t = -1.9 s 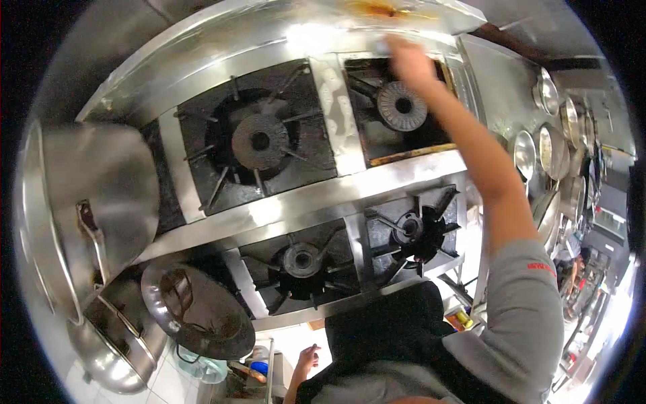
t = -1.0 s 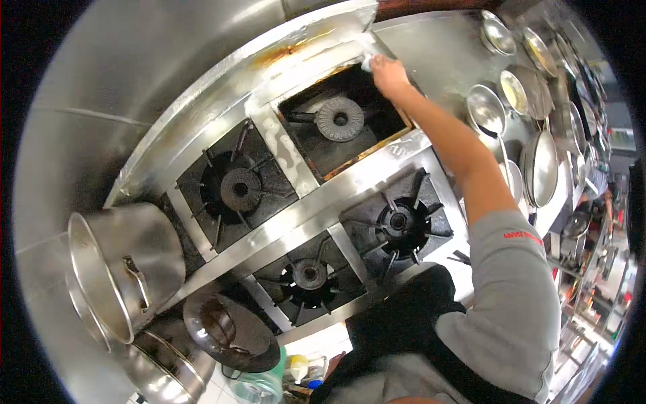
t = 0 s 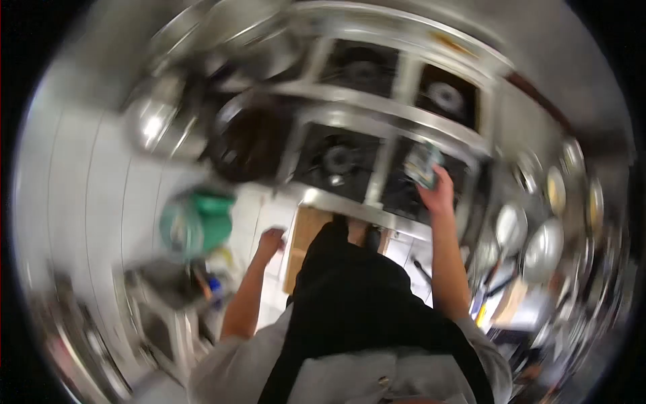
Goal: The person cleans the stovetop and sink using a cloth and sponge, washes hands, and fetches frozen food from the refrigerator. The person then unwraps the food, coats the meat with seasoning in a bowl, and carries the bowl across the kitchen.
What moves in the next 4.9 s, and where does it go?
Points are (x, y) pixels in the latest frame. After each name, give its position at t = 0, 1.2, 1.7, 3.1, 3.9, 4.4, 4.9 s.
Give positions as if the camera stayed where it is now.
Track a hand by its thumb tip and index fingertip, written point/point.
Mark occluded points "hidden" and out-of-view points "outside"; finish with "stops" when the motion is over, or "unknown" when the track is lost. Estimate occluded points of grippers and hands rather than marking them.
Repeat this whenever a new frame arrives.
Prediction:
small blue sponge: (422, 164) (131, 290) hidden hidden hidden hidden hidden
grey-beige cleaning cloth: hidden hidden hidden (463, 295) (430, 352) (407, 395) (361, 268)
left hand: (282, 232)/(284, 234) outside outside (456, 300)/(471, 292) (445, 357)/(444, 352) (410, 367)/(418, 361) (378, 262)/(387, 259)
right hand: (434, 164)/(426, 158) (124, 290)/(126, 289) (131, 309)/(130, 308) (357, 379)/(359, 377) (426, 363)/(426, 361) outside (382, 265)/(392, 253)

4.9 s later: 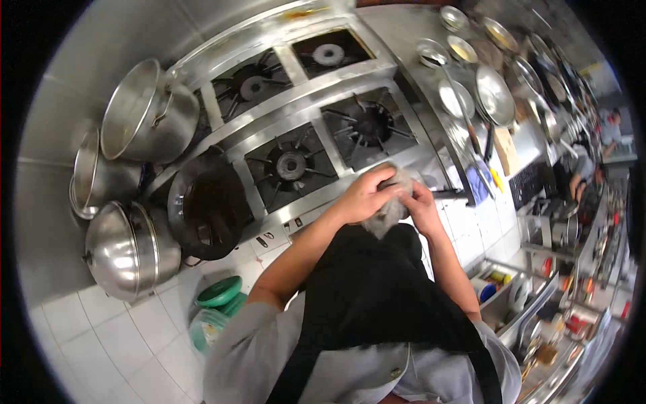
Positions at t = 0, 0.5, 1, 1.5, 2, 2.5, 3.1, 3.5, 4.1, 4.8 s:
grey-beige cleaning cloth: (390, 205) (300, 57) (279, 41) (302, 30) (363, 32) (353, 21) (305, 77) (359, 64) (385, 58) (377, 136)
left hand: (398, 185)/(402, 178) (302, 217)/(303, 222) (338, 273)/(340, 278) (307, 247)/(312, 249) (308, 248)/(310, 249) (315, 256)/(317, 257) (302, 250)/(303, 249) (303, 254)/(306, 255) (299, 242)/(303, 243) (289, 232)/(291, 231)
right hand: (401, 191)/(399, 177) (308, 77)/(304, 70) (287, 38)/(282, 35) (318, 31)/(305, 26) (366, 35)/(363, 33) (361, 31)/(359, 27) (314, 89)/(309, 84) (356, 77)/(356, 74) (388, 65)/(385, 62) (380, 140)/(379, 132)

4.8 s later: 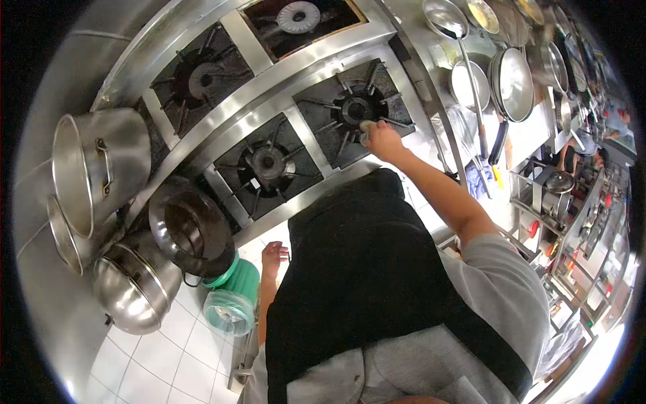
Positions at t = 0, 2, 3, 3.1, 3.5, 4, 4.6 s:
grey-beige cleaning cloth: (366, 131) outside (305, 26) (306, 26) outside outside outside
black cast-iron burner grate: (354, 111) outside (300, 15) stops
left hand: (278, 242)/(280, 239) (322, 246)/(320, 244) (299, 249)/(302, 246) (301, 248)/(301, 244) (303, 248)/(304, 246) (295, 239)/(297, 236) (286, 235)/(290, 235)
right hand: (370, 138)/(370, 125) outside (308, 25)/(314, 21) (312, 23)/(318, 20) outside unknown

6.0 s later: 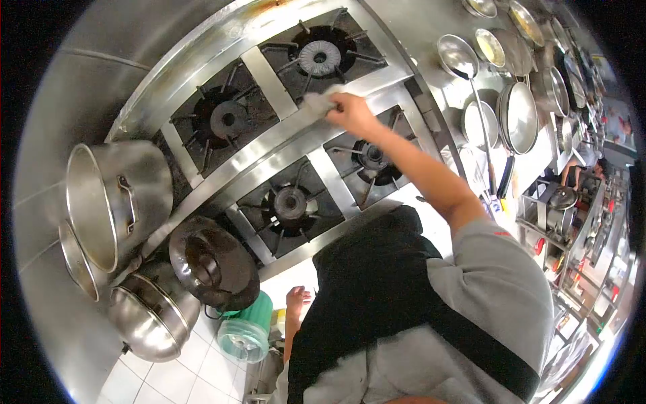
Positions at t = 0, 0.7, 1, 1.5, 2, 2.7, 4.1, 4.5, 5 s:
grey-beige cleaning cloth: (320, 103) (415, 106) (389, 103) (434, 174) (264, 286) (329, 268) (215, 320) (218, 312) (215, 314)
blue cloth: hidden (487, 212) (487, 212) (487, 212) (487, 212) (487, 205) (213, 203) (216, 206) (216, 213)
left hand: (302, 285)/(303, 283) (303, 288)/(303, 287) (307, 285)/(309, 284) (313, 301)/(316, 301) (259, 296)/(272, 279) (307, 271)/(316, 256) (211, 321)/(208, 317) (206, 312)/(209, 305) (204, 312)/(208, 306)
right hand: (334, 114)/(333, 101) (412, 115)/(414, 109) (386, 109)/(384, 100) (437, 166)/(438, 167) (286, 314)/(274, 303) (478, 215)/(489, 207) (195, 201)/(197, 197) (192, 204)/(198, 192) (201, 219)/(206, 210)

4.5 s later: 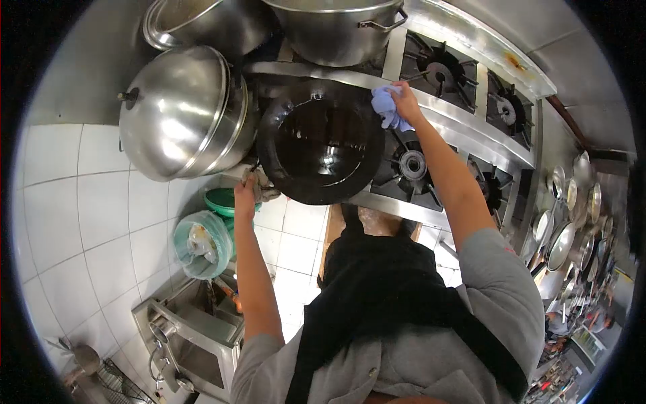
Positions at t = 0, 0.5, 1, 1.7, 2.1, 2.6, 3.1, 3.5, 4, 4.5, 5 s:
grey-beige cleaning cloth: (260, 186) (263, 183) (284, 165) (457, 95) (485, 88) (495, 90) (475, 96) (486, 222) (456, 346) outside outside
blue cloth: (390, 106) (387, 111) (434, 118) (535, 133) (546, 132) (543, 134) (573, 171) (466, 255) (397, 381) outside outside
black wok with oil: (321, 141) (322, 142) (365, 138) (508, 119) (525, 113) (527, 112) (528, 115) (528, 115) hidden hidden hidden
left hand: (251, 173)/(254, 172) (255, 169)/(261, 169) (280, 149)/(279, 147) (464, 80)/(457, 83) (491, 76)/(487, 78) (501, 76)/(498, 80) (482, 84)/(475, 85) (493, 210)/(491, 213) (457, 347)/(459, 345) outside outside
right hand: (391, 83)/(394, 84) (382, 98)/(385, 99) (441, 108)/(443, 108) (552, 128)/(550, 129) (562, 125)/(559, 126) (559, 124)/(556, 126) (595, 178)/(590, 172) (510, 279)/(507, 269) outside (320, 399)/(318, 395) outside

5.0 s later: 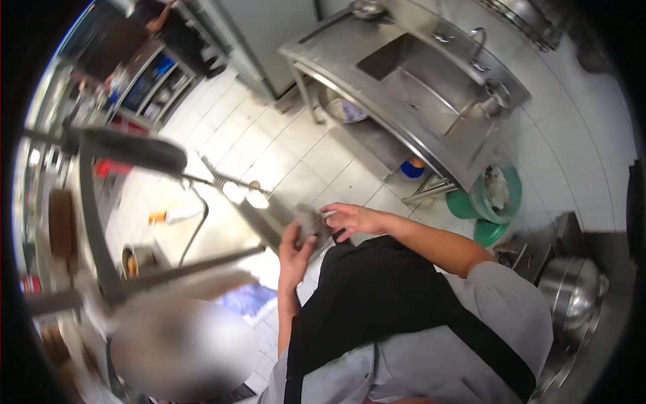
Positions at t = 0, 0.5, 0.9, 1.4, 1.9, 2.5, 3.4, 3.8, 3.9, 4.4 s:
grey-beige cleaning cloth: (312, 224) (475, 78) (474, 149) hidden hidden hidden hidden hidden hidden hidden
long grey towel: (131, 150) (131, 150) (131, 150) (116, 149) (121, 172) (89, 158) (77, 176) hidden hidden hidden
left hand: (311, 237)/(304, 220) (294, 151)/(288, 145) (240, 165)/(236, 167) (138, 114)/(117, 128) (130, 147)/(124, 149) (110, 168)/(107, 176) (80, 257)/(85, 264) (142, 230)/(148, 231) (138, 227)/(144, 224) (112, 276)/(115, 277)
right hand: (332, 218)/(324, 212) (480, 78)/(482, 78) (470, 139)/(472, 140) (284, 70)/(284, 71) (214, 77)/(217, 81) (104, 155)/(98, 169) (94, 208)/(96, 212) (106, 233)/(108, 235) (116, 218)/(117, 218) (111, 195)/(112, 194)

